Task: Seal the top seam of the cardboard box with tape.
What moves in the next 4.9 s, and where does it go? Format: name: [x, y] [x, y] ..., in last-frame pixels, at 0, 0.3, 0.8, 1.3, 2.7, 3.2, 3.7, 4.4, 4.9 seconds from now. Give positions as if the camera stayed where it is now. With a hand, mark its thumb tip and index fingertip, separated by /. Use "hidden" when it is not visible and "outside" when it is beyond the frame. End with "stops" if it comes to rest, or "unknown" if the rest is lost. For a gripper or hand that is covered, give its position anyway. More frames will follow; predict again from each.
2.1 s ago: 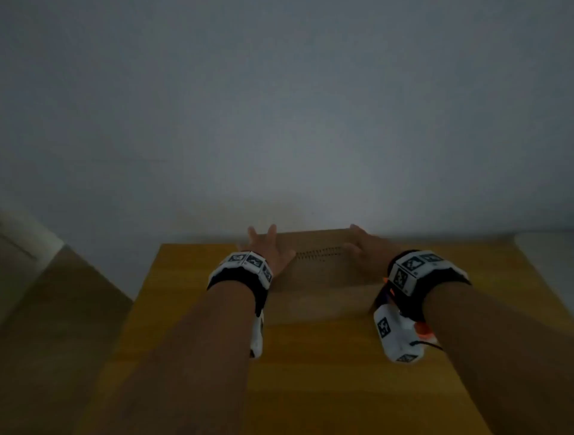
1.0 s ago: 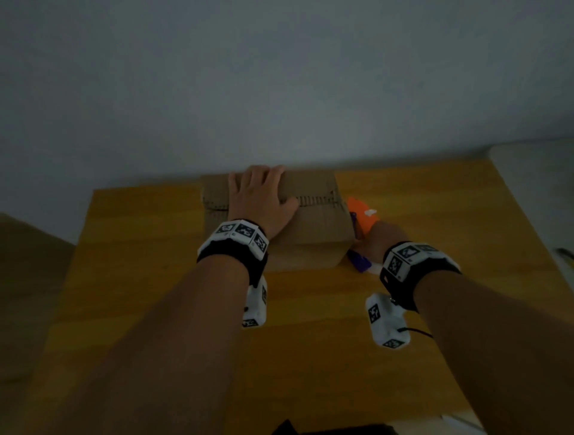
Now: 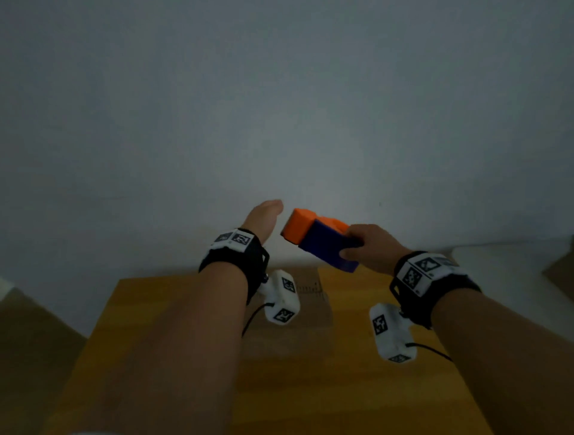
purple and orange tape dispenser: [323, 239] [282, 245] [216, 253] [154, 250] [73, 324] [83, 315] [120, 299] [198, 292] [276, 290]
left hand: [281, 205]/[281, 204] [269, 216]/[279, 228] [250, 232]/[255, 239] [242, 228]/[253, 242] [189, 291]/[190, 291] unknown
right hand: [340, 252]/[342, 248] [325, 251]/[320, 249] [304, 239]/[314, 235] [299, 239]/[302, 239] [270, 283]/[245, 257] [273, 291]/[250, 265] [272, 292]/[253, 268] [285, 290]/[256, 271] [332, 284]/[317, 281]

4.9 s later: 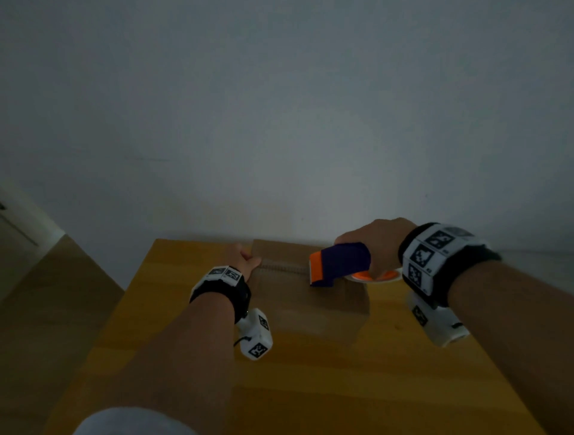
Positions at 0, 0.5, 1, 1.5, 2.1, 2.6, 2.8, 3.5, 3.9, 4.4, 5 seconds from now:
brown cardboard box: [307, 291] [311, 294] [310, 291] [309, 288] [314, 290] [317, 291] [315, 292] [313, 285] [322, 285] [313, 281] [329, 263]
purple and orange tape dispenser: [348, 263] [347, 263] [347, 261] [345, 261] [348, 264] [398, 268] [409, 271] [413, 282] [412, 285] [416, 274] [349, 216]
left hand: [260, 258]/[251, 259] [298, 268]/[271, 232] [304, 309]/[313, 246] [296, 266]/[291, 235] [306, 258]/[299, 236] [310, 260]/[300, 237] [310, 261]/[299, 237] [361, 266]/[354, 241] [328, 263]/[323, 235] [360, 312]/[364, 254] [315, 260]/[305, 211]
right hand: [368, 272]/[352, 266] [364, 272]/[337, 250] [361, 273]/[338, 248] [359, 273]/[334, 246] [359, 273]/[335, 253] [418, 281]/[380, 255] [430, 284]/[391, 258] [429, 296]/[407, 272] [424, 298]/[410, 276] [435, 286]/[420, 268] [371, 223]/[352, 205]

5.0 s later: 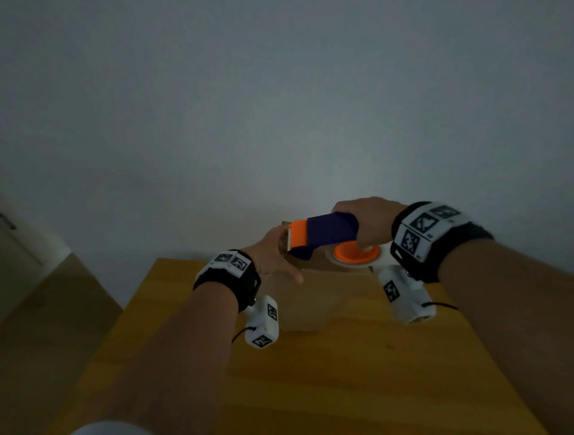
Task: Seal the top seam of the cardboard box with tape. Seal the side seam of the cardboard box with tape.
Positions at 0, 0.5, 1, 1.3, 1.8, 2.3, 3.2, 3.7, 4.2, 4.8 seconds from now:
brown cardboard box: [312, 280] [287, 294] [294, 287] [293, 284] [312, 275] [298, 274] [293, 275] [314, 288] [318, 298] [328, 294]
purple and orange tape dispenser: [331, 236] [289, 248] [329, 231] [381, 226] [387, 227] [384, 240] [361, 243] [311, 242] [309, 264] [326, 263]
left hand: [301, 277]/[294, 232] [272, 283]/[261, 249] [275, 284]/[271, 252] [270, 283]/[265, 252] [358, 261]/[328, 218] [348, 271]/[334, 243] [315, 289]/[324, 236] [285, 305]/[281, 243] [302, 300]/[292, 261] [301, 294]/[289, 262]
right hand: [351, 242]/[334, 226] [303, 251]/[279, 235] [344, 231]/[320, 214] [390, 227]/[372, 213] [394, 233]/[380, 214] [389, 246]/[382, 230] [368, 242]/[359, 229] [321, 245]/[311, 229] [313, 271]/[300, 245] [335, 265]/[315, 248]

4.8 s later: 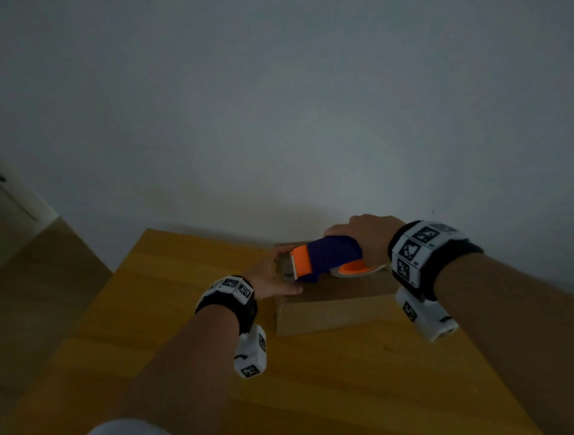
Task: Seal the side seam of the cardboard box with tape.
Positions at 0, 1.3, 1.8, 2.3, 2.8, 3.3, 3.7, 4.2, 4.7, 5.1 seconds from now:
brown cardboard box: [332, 291] [346, 282] [320, 288] [300, 286] [296, 286] [297, 287] [293, 286] [303, 285] [286, 283] [287, 283]
purple and orange tape dispenser: [334, 257] [354, 252] [333, 252] [313, 251] [342, 256] [337, 262] [335, 263] [338, 258] [325, 259] [337, 259]
left hand: [301, 289]/[291, 250] [321, 300]/[306, 234] [288, 304]/[291, 237] [259, 305]/[272, 238] [240, 302]/[271, 239] [287, 260]/[277, 231] [273, 266]/[260, 227] [303, 306]/[306, 236] [284, 304]/[291, 236] [281, 301]/[292, 238]
right hand: [344, 260]/[323, 238] [359, 257]/[338, 228] [354, 258]/[319, 222] [335, 253]/[293, 229] [363, 251]/[319, 232] [348, 256]/[315, 237] [351, 253]/[315, 235] [348, 260]/[318, 218] [343, 252]/[309, 234] [356, 252]/[321, 233]

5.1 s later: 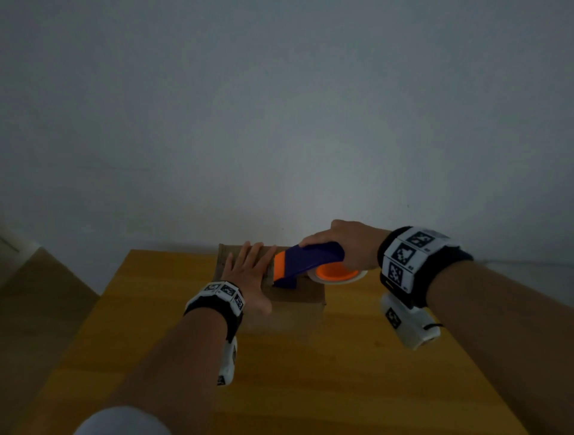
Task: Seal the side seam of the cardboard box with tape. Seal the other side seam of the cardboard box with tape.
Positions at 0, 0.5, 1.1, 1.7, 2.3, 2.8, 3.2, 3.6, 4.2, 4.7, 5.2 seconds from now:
brown cardboard box: [272, 291] [273, 286] [274, 285] [275, 284] [282, 282] [312, 279] [317, 276] [321, 275] [329, 273] stops
purple and orange tape dispenser: [315, 263] [375, 259] [363, 269] [362, 272] [369, 253] [309, 235] [314, 231] [317, 224] [339, 222] [373, 222] [372, 224]
left hand: [267, 309]/[274, 246] [270, 307]/[274, 244] [302, 279]/[280, 242] [294, 265]/[286, 237] [324, 297]/[331, 236] [292, 285]/[280, 226] [308, 275]/[291, 226] [309, 262]/[291, 214] [314, 258]/[300, 220] [316, 252]/[307, 221] [334, 244]/[332, 207]
right hand: [332, 254]/[298, 239] [388, 254]/[357, 240] [377, 269]/[350, 242] [366, 277]/[352, 246] [379, 257]/[371, 231] [331, 229]/[314, 209] [329, 235]/[308, 205] [328, 216]/[297, 196] [360, 212]/[324, 199] [378, 213]/[355, 196] [379, 215]/[353, 199]

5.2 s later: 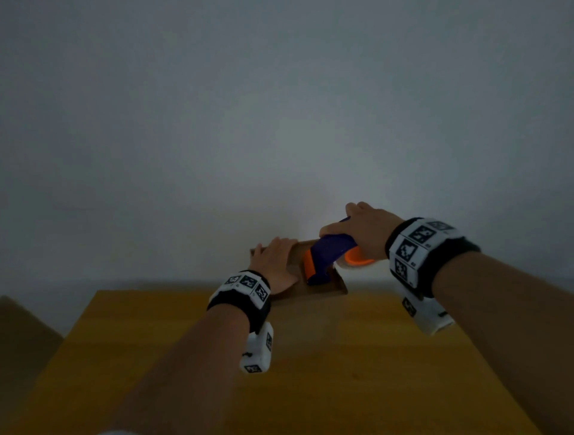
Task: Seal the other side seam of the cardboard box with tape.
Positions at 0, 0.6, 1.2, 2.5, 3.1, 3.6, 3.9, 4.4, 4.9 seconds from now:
brown cardboard box: [299, 303] [292, 304] [282, 312] [276, 318] [281, 314] stops
purple and orange tape dispenser: [334, 256] [333, 253] [315, 261] [291, 264] [304, 256] [302, 250] [289, 235] [330, 253] [351, 254]
left hand: [300, 275]/[298, 238] [288, 313]/[296, 244] [294, 300]/[286, 254] [288, 322]/[281, 257] [275, 326]/[283, 257] stops
right hand: [339, 246]/[314, 231] [349, 242]/[318, 229] [320, 244]/[295, 235] [280, 241]/[267, 234] [308, 243]/[284, 233] [319, 241]/[289, 223] [312, 226]/[276, 209] [337, 249]/[319, 220] [360, 254]/[340, 221]

